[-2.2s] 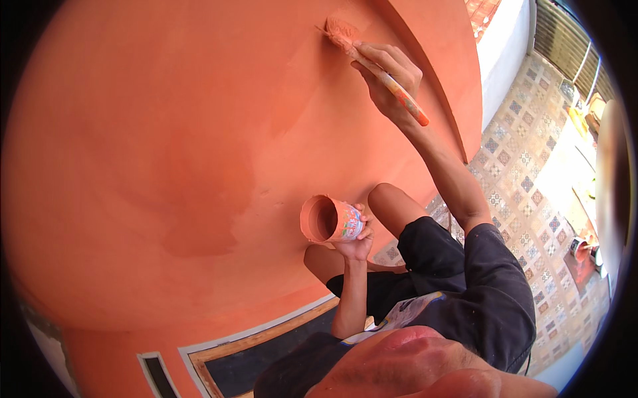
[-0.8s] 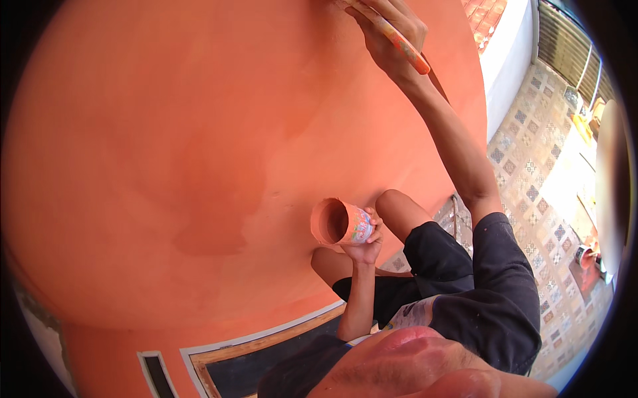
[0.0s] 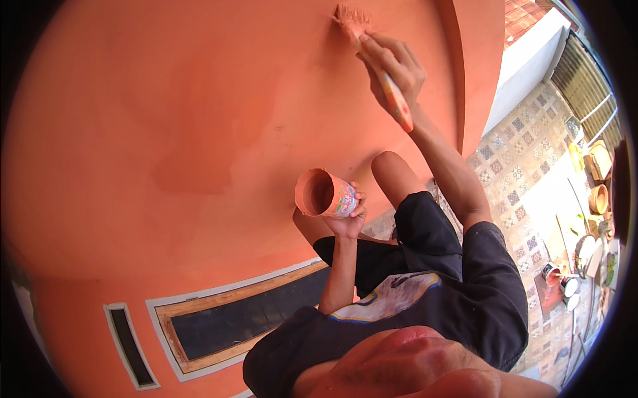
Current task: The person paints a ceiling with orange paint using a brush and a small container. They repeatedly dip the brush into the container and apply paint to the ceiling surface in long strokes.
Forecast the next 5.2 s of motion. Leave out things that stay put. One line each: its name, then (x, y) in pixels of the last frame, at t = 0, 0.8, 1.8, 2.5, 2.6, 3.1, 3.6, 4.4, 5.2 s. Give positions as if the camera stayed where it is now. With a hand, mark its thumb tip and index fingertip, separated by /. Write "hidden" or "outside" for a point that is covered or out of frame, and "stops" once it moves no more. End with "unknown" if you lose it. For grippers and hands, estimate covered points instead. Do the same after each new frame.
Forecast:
paintbrush with wooden handle: (372, 58) (323, 139) (369, 43) (326, 123) (331, 134) (342, 124) (352, 59) (307, 139) (343, 5)
small paint container: (326, 194) (323, 198) (318, 203) stops
left hand: (323, 198)/(339, 180) (318, 205)/(335, 182) (311, 212)/(331, 186) (308, 213)/(329, 188) stops
right hand: (364, 54)/(364, 44) (319, 132)/(308, 122) (352, 40)/(351, 27) (325, 123)/(309, 115) (326, 129)/(311, 123) (339, 124)/(323, 116) (347, 61)/(335, 46) (298, 128)/(285, 123) (304, 9)/outside

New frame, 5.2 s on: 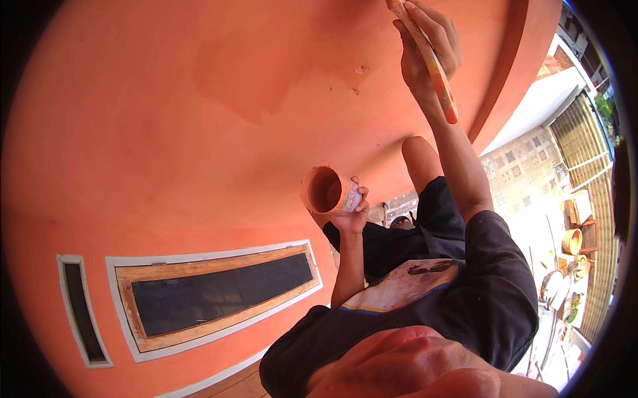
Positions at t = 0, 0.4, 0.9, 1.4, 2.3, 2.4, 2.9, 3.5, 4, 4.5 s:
paintbrush with wooden handle: (418, 36) (379, 104) (379, 129) (427, 85) (367, 115) (438, 70) (347, 145) (337, 121) (376, 54) (440, 18)
left hand: (322, 196)/(340, 177) (322, 192)/(341, 174) (322, 186)/(341, 171) (322, 183)/(342, 168) (325, 181)/(343, 169) (324, 181)/(344, 169) (325, 182)/(347, 169) (323, 184)/(345, 170) stops
right hand: (385, 25)/(390, 13) (370, 105)/(367, 95) (372, 119)/(373, 109) (419, 73)/(427, 67) (360, 111)/(356, 99) (418, 66)/(421, 56) (335, 131)/(334, 121) (339, 104)/(331, 106) (371, 53)/(363, 44) (401, 6)/outside

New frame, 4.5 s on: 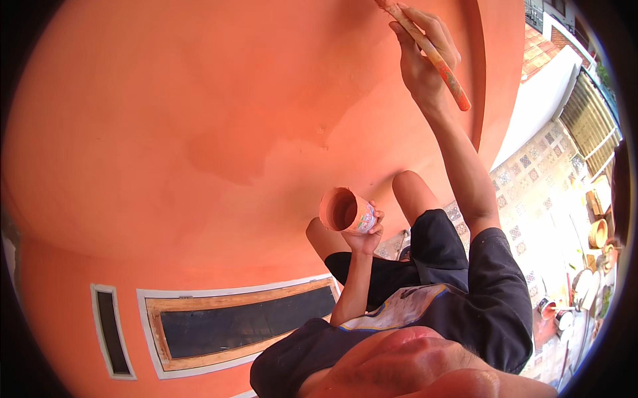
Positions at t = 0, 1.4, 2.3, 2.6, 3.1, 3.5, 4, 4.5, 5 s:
paintbrush with wooden handle: (417, 35) (477, 83) (460, 175) (461, 163) (412, 173) (394, 188) (381, 196) (420, 191) (408, 189)
small paint container: (347, 211) (341, 211) (374, 215) (373, 220) (383, 215) (389, 208) (389, 208) (411, 198) (410, 196)
left hand: (339, 215)/(359, 199) (341, 209)/(360, 196) (360, 216)/(383, 204) (359, 223)/(376, 206) (357, 225)/(378, 209) (359, 221)/(380, 206) (359, 209)/(378, 197) (371, 195)/(400, 179) (367, 193)/(396, 177)
right hand: (380, 33)/(377, 21) (453, 60)/(457, 54) (466, 166)/(462, 169) (471, 159)/(465, 158) (423, 160)/(415, 161) (395, 177)/(400, 179) (376, 197)/(383, 190) (418, 190)/(420, 183) (398, 191)/(402, 189)

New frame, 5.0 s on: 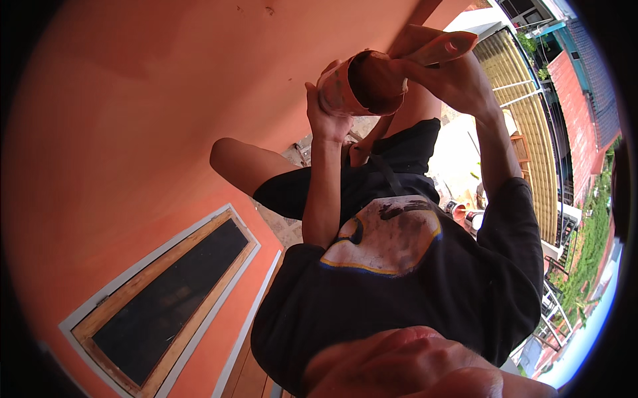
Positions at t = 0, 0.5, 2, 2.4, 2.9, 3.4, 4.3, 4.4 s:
paintbrush with wooden handle: (411, 64) (376, 78) (386, 78) (395, 76) (415, 70) (414, 70) (401, 47) (392, 47)
small paint container: (359, 86) (348, 93) (348, 76) (348, 76) (342, 82) (342, 84) (329, 71) (324, 71)
left hand: (302, 83)/(337, 65) (304, 86)/(334, 62) (297, 81)/(328, 61) (299, 82)/(327, 63) (292, 89)/(315, 71) (294, 83)/(319, 65) (296, 71)/(330, 60) (295, 66)/(329, 56)
right hand: (398, 65)/(399, 63) (362, 89)/(364, 77) (382, 90)/(375, 70) (379, 78)/(383, 67) (408, 66)/(409, 61) (404, 70)/(406, 65) (429, 45)/(418, 45) (424, 46)/(412, 44)

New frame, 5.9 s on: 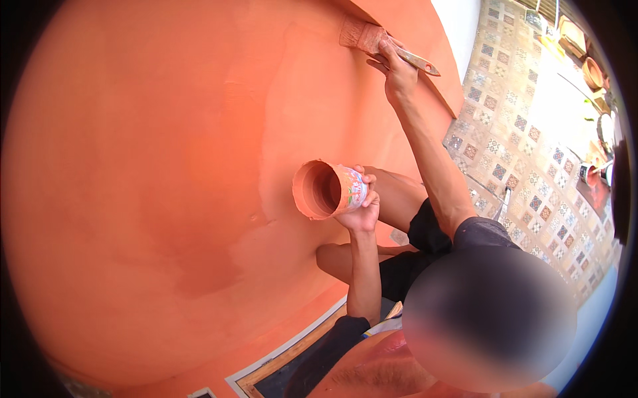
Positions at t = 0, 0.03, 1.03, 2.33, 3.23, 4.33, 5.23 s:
paintbrush with wooden handle: (387, 47) (389, 48) (374, 13) (429, 50) (433, 71) (419, 46) (410, 27)
small paint container: (328, 189) (328, 189) (324, 183) (343, 180) (327, 190) (324, 190) (328, 183)
right hand: (381, 38)/(380, 33) (383, 41)/(383, 36) (362, 10)/(365, 6) (419, 44)/(423, 45) (425, 66)/(430, 68) (408, 40)/(414, 45) (400, 18)/(405, 23)

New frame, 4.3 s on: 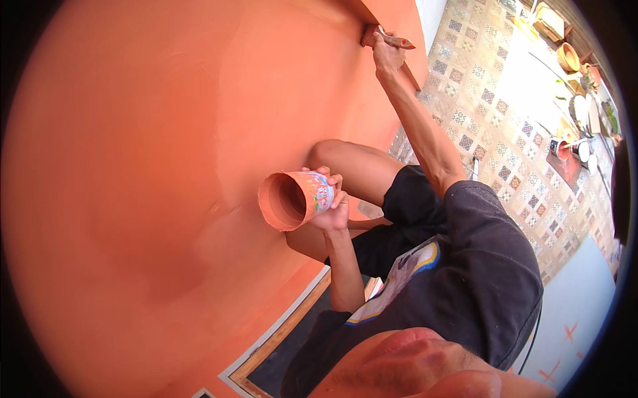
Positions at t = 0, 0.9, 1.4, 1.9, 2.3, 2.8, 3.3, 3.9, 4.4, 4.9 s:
paintbrush with wooden handle: (385, 39) (378, 22) outside (313, 1) outside outside outside hidden hidden outside
small paint container: (294, 199) (297, 191) (322, 163) (345, 139) (354, 117) (356, 108) stops
left hand: (294, 195)/(303, 169) (295, 192)/(302, 168) (306, 176)/(317, 151) (314, 154)/(329, 134) (322, 130)/(338, 109) (323, 121)/(341, 99) (324, 123)/(341, 101) (325, 122)/(342, 100) stops
right hand: (374, 34)/(379, 37) (367, 13)/(372, 17) outside outside unknown

